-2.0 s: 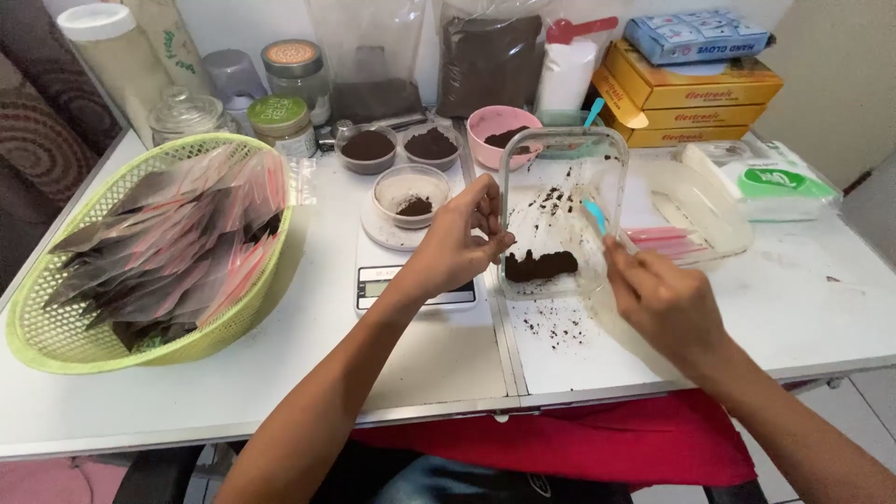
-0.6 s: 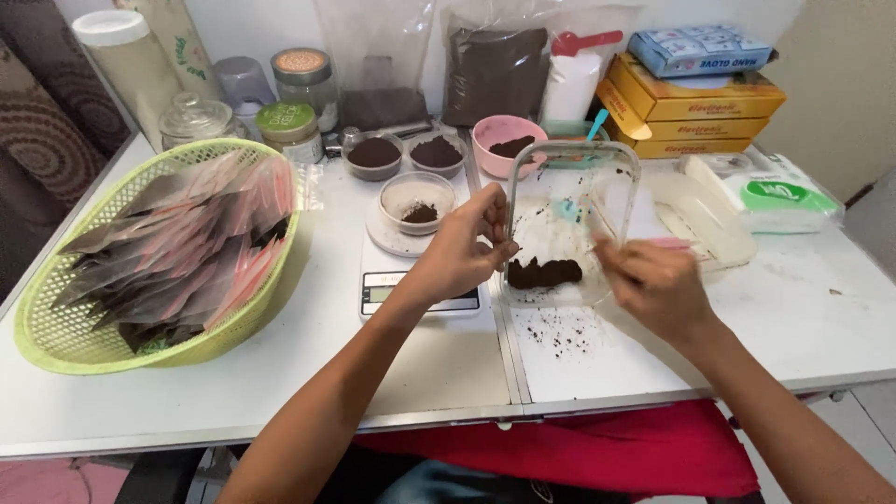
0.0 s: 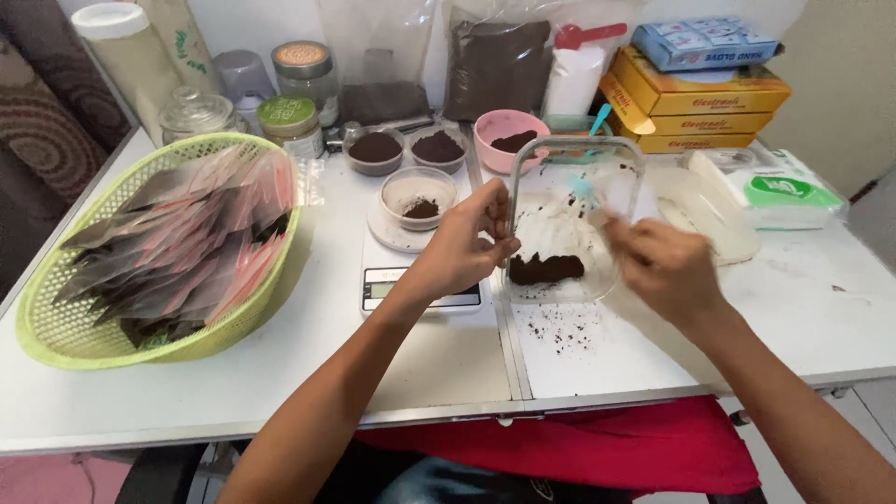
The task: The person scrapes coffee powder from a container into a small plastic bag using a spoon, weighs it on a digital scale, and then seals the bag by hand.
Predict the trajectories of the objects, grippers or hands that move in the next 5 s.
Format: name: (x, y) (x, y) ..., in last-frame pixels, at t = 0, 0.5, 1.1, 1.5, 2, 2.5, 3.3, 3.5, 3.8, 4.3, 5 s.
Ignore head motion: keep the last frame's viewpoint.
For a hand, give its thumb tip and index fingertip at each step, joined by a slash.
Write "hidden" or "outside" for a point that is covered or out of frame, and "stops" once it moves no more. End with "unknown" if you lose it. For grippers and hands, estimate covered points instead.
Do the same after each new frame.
clear rectangular glass container: (571, 217) (568, 216) (568, 216) (568, 216) (565, 215) (561, 225) (556, 234) (556, 237) (554, 240) (565, 233) (559, 209)
teal plastic spoon: (596, 206) (550, 257) (605, 269) (596, 276) (556, 283) (573, 272) (582, 207) (525, 175) (447, 180) (548, 153) (565, 254)
right hand: (614, 237)/(612, 247) (581, 267)/(562, 262) (605, 287)/(604, 278) (613, 284)/(601, 274) (570, 288)/(562, 278) (596, 276)/(589, 267) (610, 209)/(598, 210) (550, 171)/(543, 171) (448, 183)/(440, 180) (571, 163)/(567, 149) (588, 271)/(576, 266)

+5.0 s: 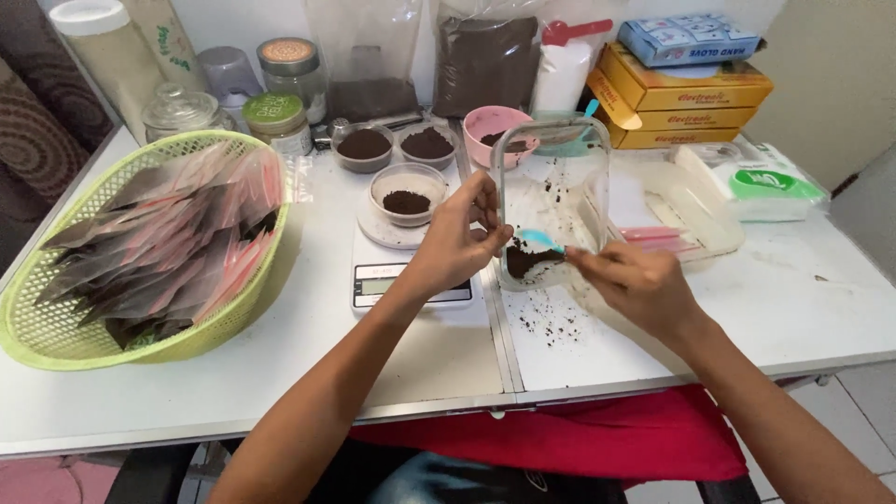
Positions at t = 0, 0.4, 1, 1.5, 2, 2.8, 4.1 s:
teal plastic spoon: (557, 248) (560, 242) (596, 262) (558, 266) (541, 275) (574, 212) (482, 139)
right hand: (581, 264)/(568, 259) (578, 257)/(570, 254) (598, 264)/(598, 263) (566, 270)/(561, 261) (546, 280)/(543, 273) (593, 219)/(588, 215) (491, 146)/(482, 140)

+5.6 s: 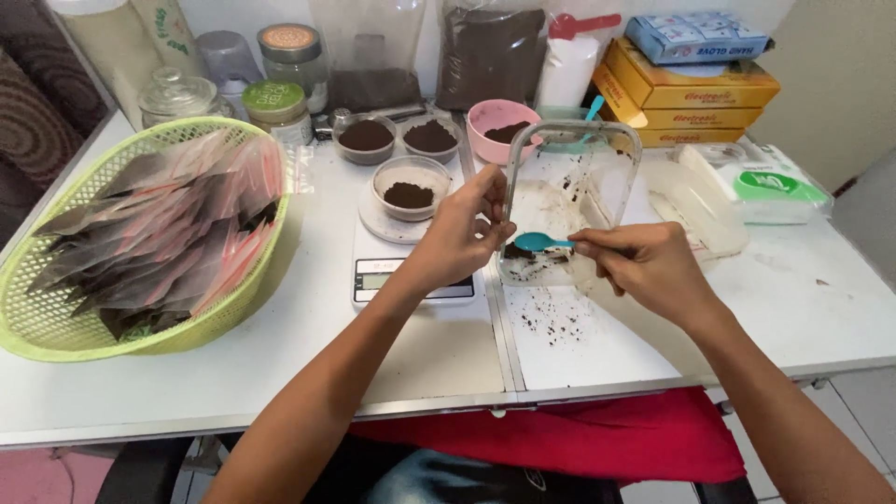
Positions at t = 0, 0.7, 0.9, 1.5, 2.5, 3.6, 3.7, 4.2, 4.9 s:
clear rectangular glass container: (568, 202) (566, 201) (563, 200) (565, 201) (564, 202) (553, 199) (554, 200) (549, 209) (553, 198)
teal plastic spoon: (561, 244) (587, 249) (592, 253) (573, 259) (563, 269) (580, 223) (583, 201) (460, 134) (586, 178)
right hand: (583, 251)/(573, 234) (609, 256)/(596, 242) (614, 266)/(601, 245) (571, 267)/(574, 277) (568, 277)/(564, 268) (607, 227)/(598, 230) (611, 209)/(600, 204) (461, 123)/(462, 135) (610, 190)/(606, 171)

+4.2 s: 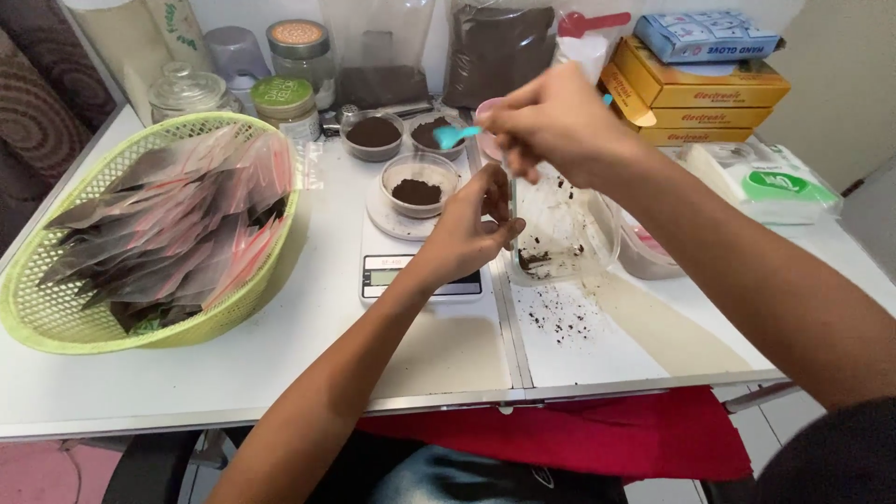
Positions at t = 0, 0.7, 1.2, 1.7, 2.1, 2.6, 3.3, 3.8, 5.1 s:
clear rectangular glass container: (561, 207) (566, 197) (579, 200) stops
teal plastic spoon: (473, 132) (600, 177) (560, 252) (559, 259) (562, 247) (595, 242) (565, 239) (567, 257) (562, 256)
right hand: (475, 120)/(475, 133) (624, 189)/(620, 169) (577, 259)/(574, 257) (573, 269)/(567, 264) (578, 256)/(572, 242) (607, 249)/(601, 237) (579, 250)/(571, 246) (583, 273)/(573, 269) (590, 271)/(575, 265)

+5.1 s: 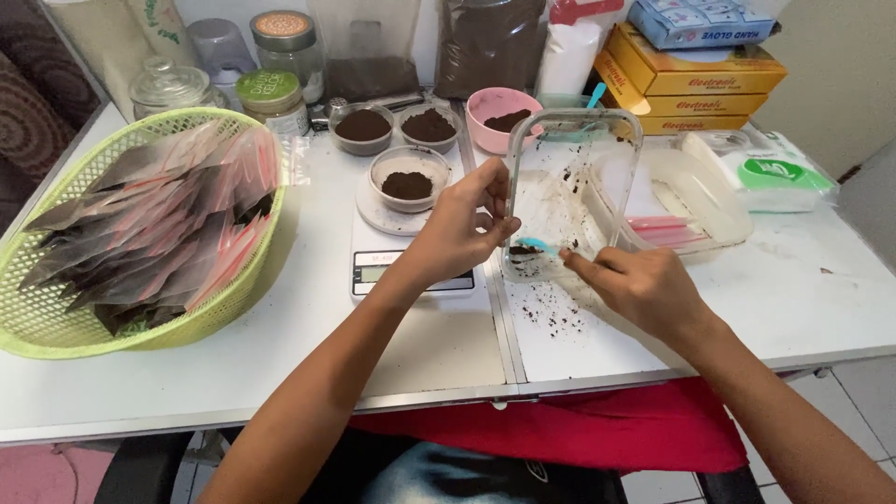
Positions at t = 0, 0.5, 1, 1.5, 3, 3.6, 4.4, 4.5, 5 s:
clear rectangular glass container: (571, 195) (577, 197) (577, 197) (569, 193) (547, 203) (545, 208) (553, 209) stops
teal plastic spoon: (554, 251) (591, 232) (560, 236) (556, 240) (548, 134) (600, 229) (540, 225) stops
left hand: (515, 223)/(512, 199) (519, 224)/(517, 201) (522, 223)/(519, 202) (520, 220)/(512, 199) (506, 216)/(488, 203) (497, 207)/(485, 198) (514, 225)/(488, 210) (516, 232)/(495, 224) (519, 227)/(515, 214)
right hand: (583, 265)/(568, 259) (599, 230)/(600, 228) (568, 233)/(566, 228) (567, 237)/(563, 237) (547, 123)/(551, 124) (611, 225)/(612, 218) (654, 193)/(660, 194) (646, 213)/(643, 196) (716, 213)/(715, 224)

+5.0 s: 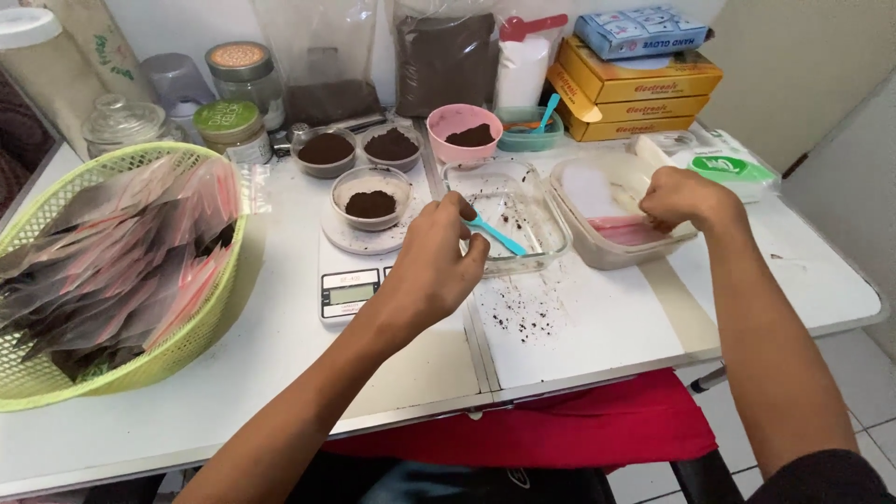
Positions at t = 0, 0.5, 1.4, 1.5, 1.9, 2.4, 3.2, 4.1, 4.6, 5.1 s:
small clear zip bag: hidden hidden (598, 203) (596, 200) (607, 184) (586, 173) (402, 234) (399, 217) (412, 242) (406, 245)
left hand: (476, 237)/(473, 224) (468, 244)/(472, 225) (468, 237)/(479, 233) (469, 238)/(480, 236) (467, 237)/(479, 233) (500, 265)/(521, 192) (433, 212)/(405, 162) (430, 244)/(422, 216) (439, 281)/(444, 249) (433, 285)/(447, 261)
right hand: (667, 209)/(667, 220) (635, 204)/(631, 214) (627, 188)/(617, 196) (630, 187)/(619, 196) (624, 183)/(625, 189) (597, 147)/(593, 151) (425, 200)/(424, 182) (439, 212)/(425, 235) (420, 251)/(411, 257) (424, 263)/(405, 264)

